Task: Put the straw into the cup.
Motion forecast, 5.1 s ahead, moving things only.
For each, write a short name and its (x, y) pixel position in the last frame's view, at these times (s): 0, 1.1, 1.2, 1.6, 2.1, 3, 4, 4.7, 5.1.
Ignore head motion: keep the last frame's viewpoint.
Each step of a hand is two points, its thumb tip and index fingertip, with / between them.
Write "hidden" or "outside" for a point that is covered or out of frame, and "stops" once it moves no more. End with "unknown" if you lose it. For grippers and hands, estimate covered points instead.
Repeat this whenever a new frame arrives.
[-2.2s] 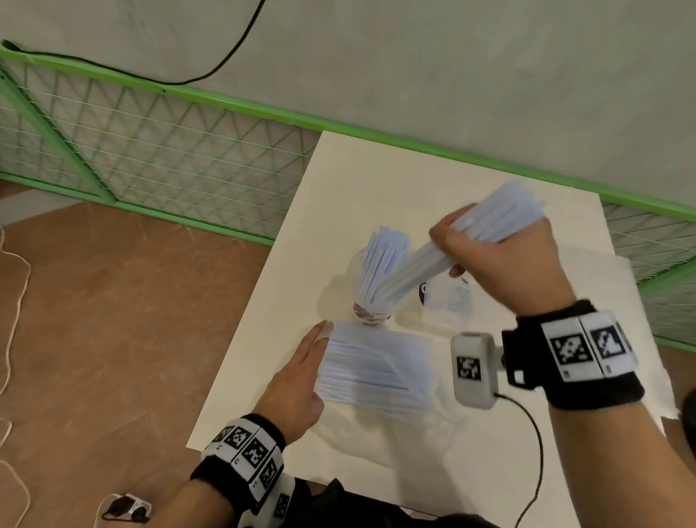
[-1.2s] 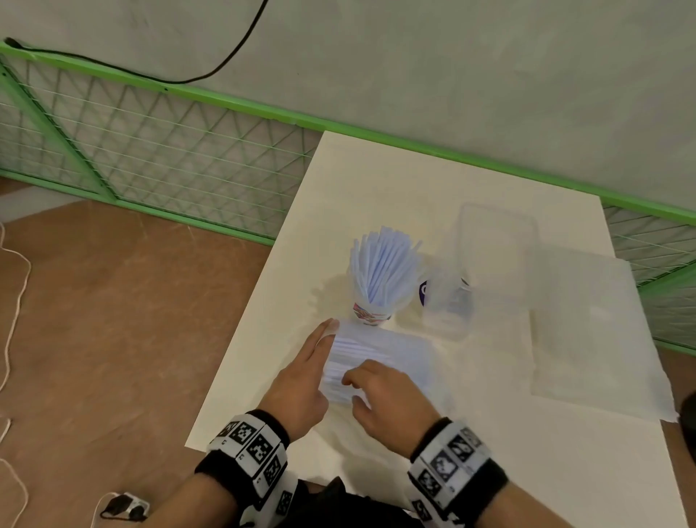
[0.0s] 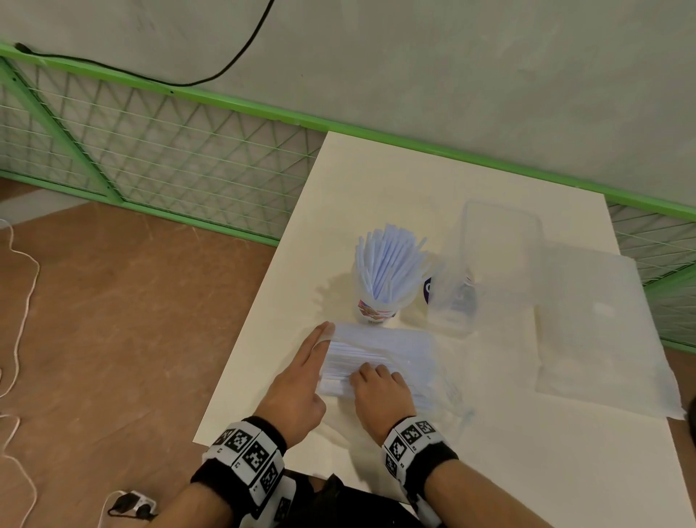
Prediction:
bunch of blue wrapped straws: hidden (374, 401) (374, 401) (372, 402) (377, 408) (389, 394) hidden hidden hidden
right hand: (372, 435)/(359, 405) (366, 397)/(357, 373) (366, 397)/(355, 372) (363, 396)/(358, 374) (356, 406)/(359, 383) (372, 401)/(391, 412) (395, 245)/(408, 207) (365, 293)/(397, 237) (353, 269)/(356, 228)

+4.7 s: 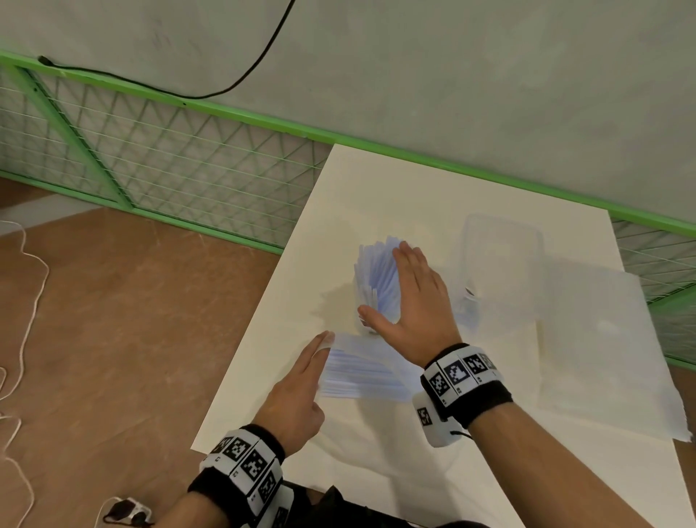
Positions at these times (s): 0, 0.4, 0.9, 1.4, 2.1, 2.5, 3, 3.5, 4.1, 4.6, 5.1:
left hand: (308, 409)/(335, 336) (305, 410)/(333, 338) (303, 408)/(330, 336) (304, 409)/(328, 336) (301, 410)/(323, 335) (298, 408)/(320, 335) (302, 409)/(326, 335) (325, 404)/(354, 333) (335, 403)/(365, 336) (330, 405)/(359, 336) (333, 411)/(358, 338)
right hand: (365, 304)/(398, 249) (354, 280)/(357, 240) (364, 276)/(351, 253) (351, 266)/(357, 239) (347, 259)/(356, 244) (368, 237)/(363, 230) (361, 254)/(359, 246) (375, 392)/(352, 391) (380, 438)/(375, 417) (377, 405)/(372, 390) (374, 409)/(372, 389)

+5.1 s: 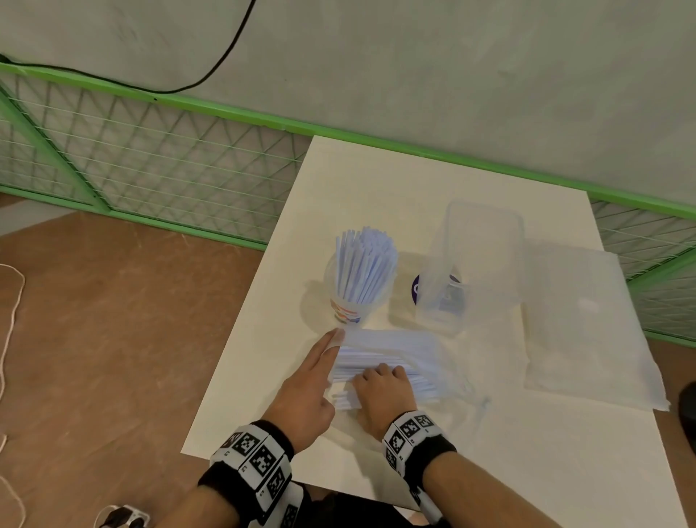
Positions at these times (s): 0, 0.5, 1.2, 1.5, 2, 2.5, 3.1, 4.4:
bunch of blue wrapped straws: (375, 400) (383, 405) (419, 338) (420, 229) hidden hidden hidden hidden
left hand: (323, 405)/(345, 332) (317, 403)/(343, 331) (315, 398)/(337, 326) (313, 396)/(335, 326) (312, 397)/(334, 327) (314, 399)/(337, 328) (310, 403)/(333, 331) (307, 405)/(330, 331)
right hand: (365, 400)/(363, 381) (361, 402)/(365, 384) (384, 339)/(396, 357) (391, 225)/(391, 228) (393, 223)/(391, 197) (367, 400)/(348, 376) (363, 421)/(355, 399) (359, 394)/(349, 372)

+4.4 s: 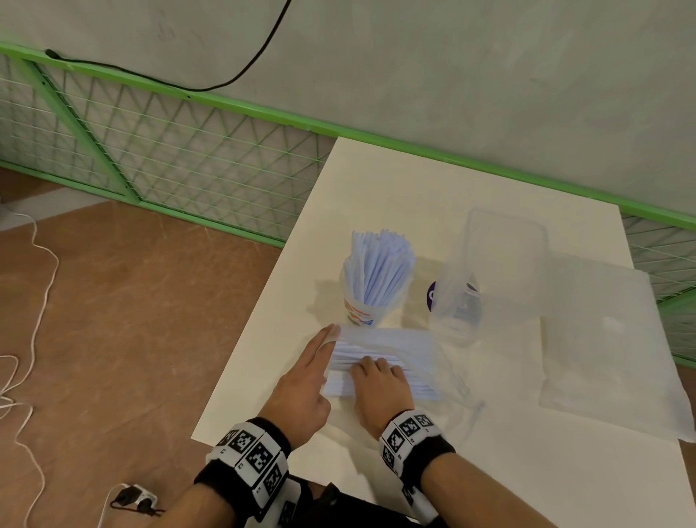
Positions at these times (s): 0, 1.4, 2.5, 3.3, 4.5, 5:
bunch of blue wrapped straws: (375, 388) (400, 374) hidden hidden hidden hidden
clear plastic cup of straws: (370, 298) (370, 298) (370, 298) (370, 298) (355, 293) (355, 292)
left hand: (314, 402)/(342, 331) (314, 395)/(341, 326) (311, 397)/(338, 327) (306, 398)/(330, 327) (301, 394)/(325, 324) (298, 391)/(320, 322)
right hand: (367, 396)/(358, 373) (378, 375)/(400, 394) (370, 276)/(391, 228) (345, 265)/(349, 234) (333, 261)/(338, 228) (354, 259)/(338, 233)

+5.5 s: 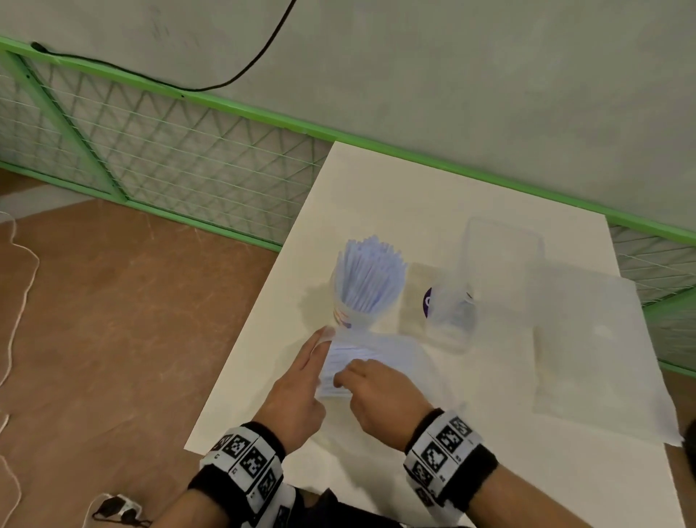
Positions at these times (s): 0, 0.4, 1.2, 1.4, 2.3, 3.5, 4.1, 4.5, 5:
bunch of blue wrapped straws: hidden hidden (367, 400) (372, 399) (415, 335) hidden hidden hidden hidden
left hand: (308, 406)/(336, 333) (315, 408)/(341, 336) (305, 403)/(328, 330) (305, 401)/(327, 329) (314, 401)/(333, 330) (309, 404)/(333, 332) (315, 401)/(350, 329) (312, 402)/(337, 330) (315, 405)/(333, 331)
right hand: (358, 392)/(337, 384) (366, 415)/(358, 399) (361, 396)/(358, 382) (352, 399)/(356, 384) (386, 336)/(387, 341) (366, 289)/(346, 278) (367, 435)/(356, 406) (363, 422)/(360, 406) (350, 407)/(354, 387)

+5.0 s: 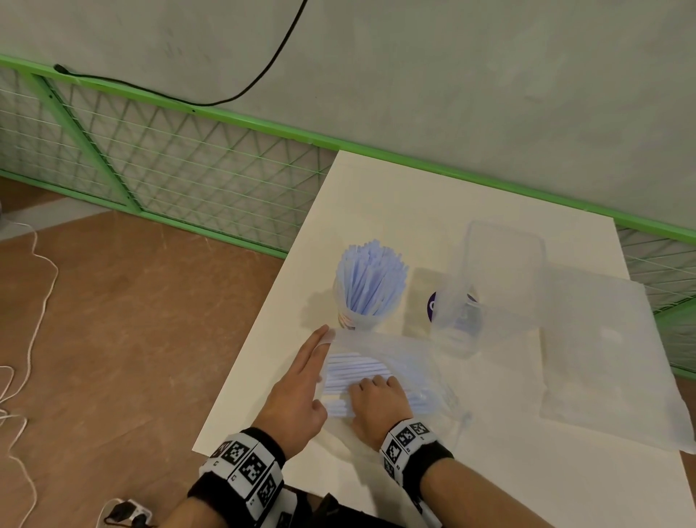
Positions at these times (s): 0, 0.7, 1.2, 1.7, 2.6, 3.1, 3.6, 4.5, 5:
bunch of blue wrapped straws: (375, 407) (378, 409) (378, 409) (392, 384) (399, 262) hidden hidden hidden hidden
left hand: (318, 406)/(335, 333) (317, 406)/(336, 332) (316, 404)/(337, 330) (324, 377)/(343, 308) (317, 387)/(335, 318) (315, 388)/(334, 319) (312, 389)/(332, 320) (309, 394)/(333, 321) (308, 396)/(329, 322)
right hand: (355, 411)/(358, 390) (357, 410)/(361, 386) (353, 416)/(360, 398) (372, 384)/(383, 399) (378, 251)/(381, 264) (358, 303)/(364, 265) (349, 295)/(338, 255) (356, 382)/(345, 364) (356, 391)/(352, 381)

